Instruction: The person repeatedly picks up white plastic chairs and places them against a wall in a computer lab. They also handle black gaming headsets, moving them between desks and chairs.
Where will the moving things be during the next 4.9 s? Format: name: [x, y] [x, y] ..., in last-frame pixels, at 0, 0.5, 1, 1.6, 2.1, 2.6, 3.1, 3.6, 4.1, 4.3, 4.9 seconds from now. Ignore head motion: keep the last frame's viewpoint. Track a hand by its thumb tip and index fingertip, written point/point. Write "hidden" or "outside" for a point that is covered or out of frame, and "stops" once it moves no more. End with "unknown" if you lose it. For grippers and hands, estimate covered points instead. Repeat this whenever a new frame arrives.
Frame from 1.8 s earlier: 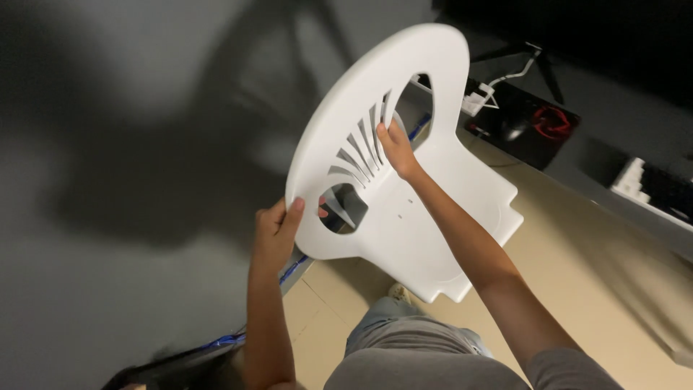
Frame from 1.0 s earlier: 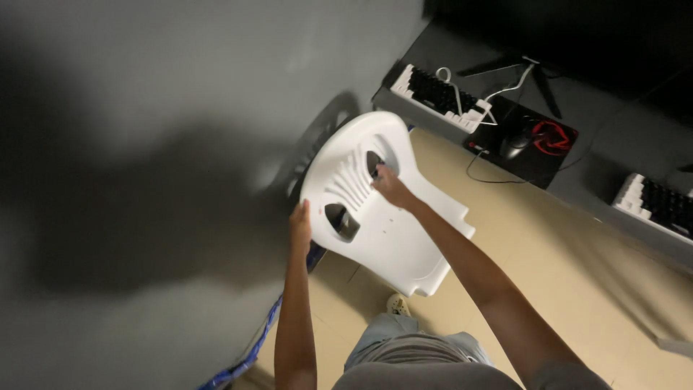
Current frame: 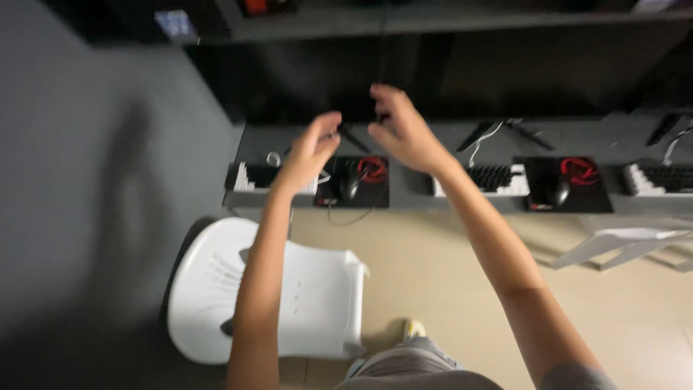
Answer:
black gaming headset: hidden outside outside outside [411, 49] [425, 77] [484, 92] stops
left hand: [337, 140]/[335, 118] outside outside [398, 158]/[360, 136] [386, 220]/[377, 194] [385, 223]/[374, 200] [412, 265]/[410, 252] [526, 232]/[531, 216] [571, 137]/[588, 112] [589, 60]/[613, 30] outside
right hand: [373, 132]/[375, 90] outside outside [404, 148]/[427, 96] [404, 215]/[411, 194] [407, 231]/[422, 204] [442, 256]/[461, 238] [536, 247]/[559, 229] [575, 161]/[613, 124] [617, 83]/[678, 27] outside

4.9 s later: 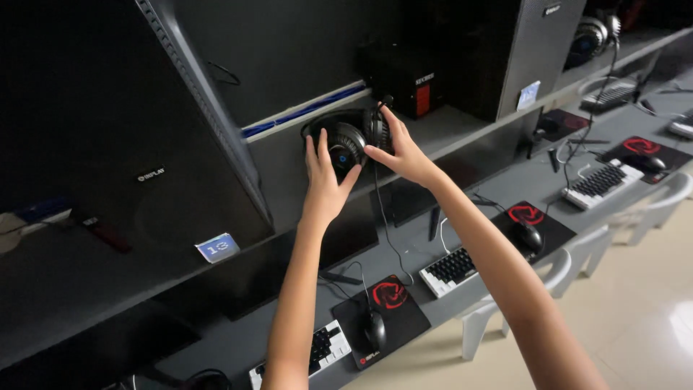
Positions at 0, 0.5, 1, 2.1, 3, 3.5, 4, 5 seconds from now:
black gaming headset: [350, 139] [363, 171] [389, 280] [354, 372] outside stops
black gaming headset: [590, 38] [590, 38] [590, 38] [590, 38] [590, 38] [590, 38] [590, 38] [377, 181]
left hand: [360, 168]/[322, 129] [378, 209]/[327, 167] [414, 323]/[366, 302] outside/[346, 383] [406, 370]/[394, 348] outside/[457, 373] [467, 371]/[458, 336] [397, 217]/[343, 172]
right hand: [367, 151]/[383, 105] [388, 199]/[395, 144] [421, 322]/[427, 278] outside/[379, 364] outside/[469, 354] outside/[511, 376] [481, 369]/[485, 327] [401, 188]/[409, 140]

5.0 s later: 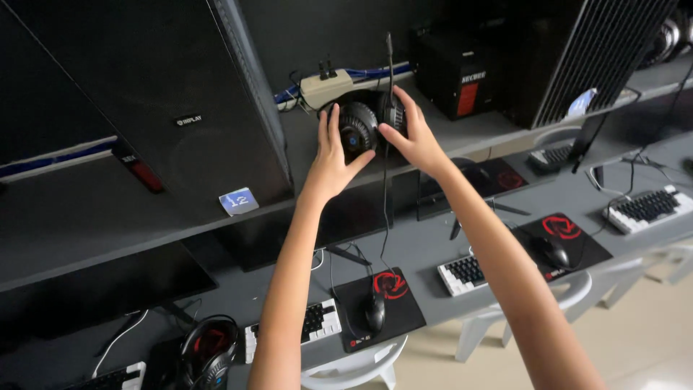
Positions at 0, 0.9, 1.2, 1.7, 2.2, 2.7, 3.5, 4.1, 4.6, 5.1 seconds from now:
black gaming headset: [364, 121] [395, 217] [406, 271] [382, 289] [377, 293] [278, 340] stops
black gaming headset: [669, 38] [669, 38] [669, 38] [669, 38] [669, 38] [669, 38] [669, 38] [669, 38] [669, 38] [433, 95]
left hand: [373, 154]/[333, 104] [393, 289]/[377, 251] [401, 336]/[389, 301] [387, 330]/[369, 295] [385, 337]/[365, 299] [404, 327]/[386, 289] [475, 363]/[478, 348] [477, 290]/[482, 272] [462, 116]/[461, 96] [445, 125]/[404, 81]
right hand: [382, 129]/[398, 88] [421, 277]/[433, 215] [423, 325]/[435, 282] [396, 320]/[397, 292] [392, 333]/[398, 299] [416, 326]/[426, 288] [492, 362]/[508, 326] [482, 296]/[493, 254] [493, 115]/[523, 73] [458, 104]/[469, 68]

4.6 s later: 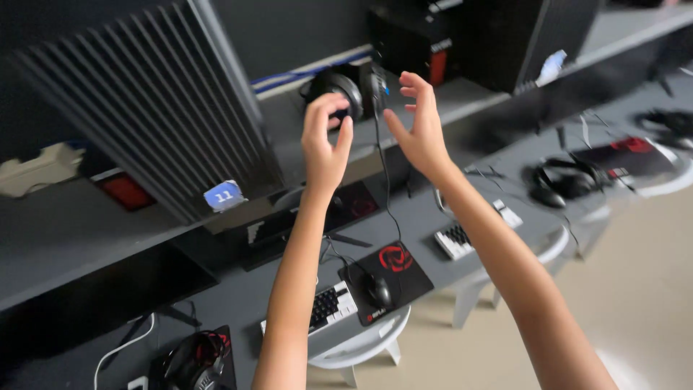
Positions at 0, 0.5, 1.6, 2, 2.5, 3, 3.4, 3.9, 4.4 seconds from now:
black gaming headset: [344, 93] [342, 97] [359, 284] [355, 301] [347, 298] [326, 312] stops
left hand: [352, 121]/[347, 103] [351, 128]/[306, 90] [380, 320]/[345, 297] [368, 330]/[336, 301] [355, 328]/[332, 298] [383, 353]/[381, 346] [464, 369]/[464, 362] [582, 378]/[584, 377] [648, 305]/[651, 311]
right hand: [385, 117]/[402, 77] [361, 108]/[366, 74] [386, 317]/[392, 278] [377, 316]/[374, 283] [369, 315]/[377, 285] [409, 343]/[421, 315] [491, 370]/[503, 346] outside outside

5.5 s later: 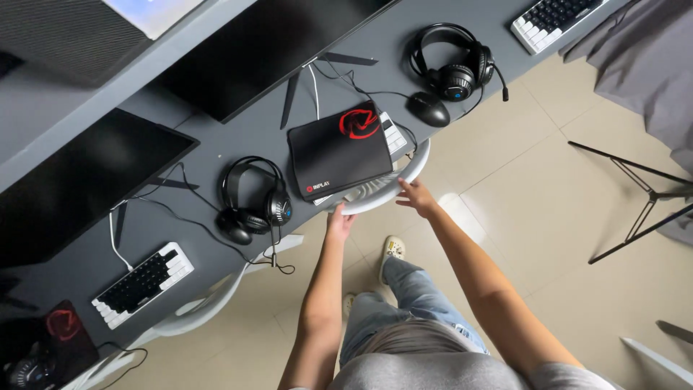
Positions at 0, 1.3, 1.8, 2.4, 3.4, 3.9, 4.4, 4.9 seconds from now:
white plastic chair: [379, 192] [356, 284] [347, 343] outside outside outside outside outside
left hand: [343, 201]/[343, 198] [343, 315]/[343, 307] [353, 375]/[350, 365] outside outside outside outside outside
right hand: [398, 179]/[400, 178] [408, 297]/[404, 293] [409, 329]/[403, 326] [316, 359]/[316, 360] outside outside outside outside

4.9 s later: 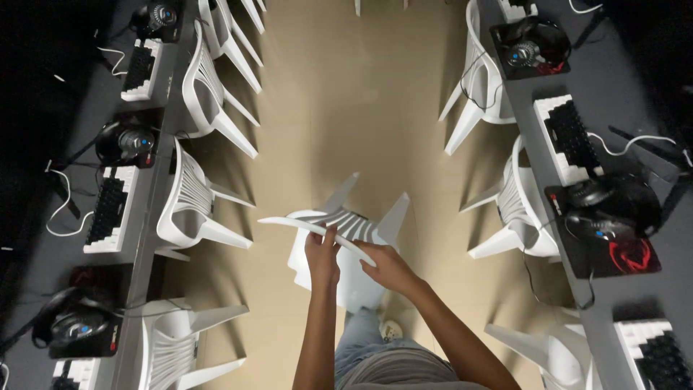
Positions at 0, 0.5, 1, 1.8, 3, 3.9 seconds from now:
white plastic chair: [341, 244] [350, 203] [363, 164] [396, 69] outside outside
left hand: [333, 228]/[324, 222] [323, 190]/[302, 177] [371, 159]/[339, 139] [385, 62]/[346, 53] outside outside
right hand: [361, 261]/[351, 240] [370, 185]/[365, 166] [396, 170]/[393, 150] [436, 32]/[433, 7] outside outside

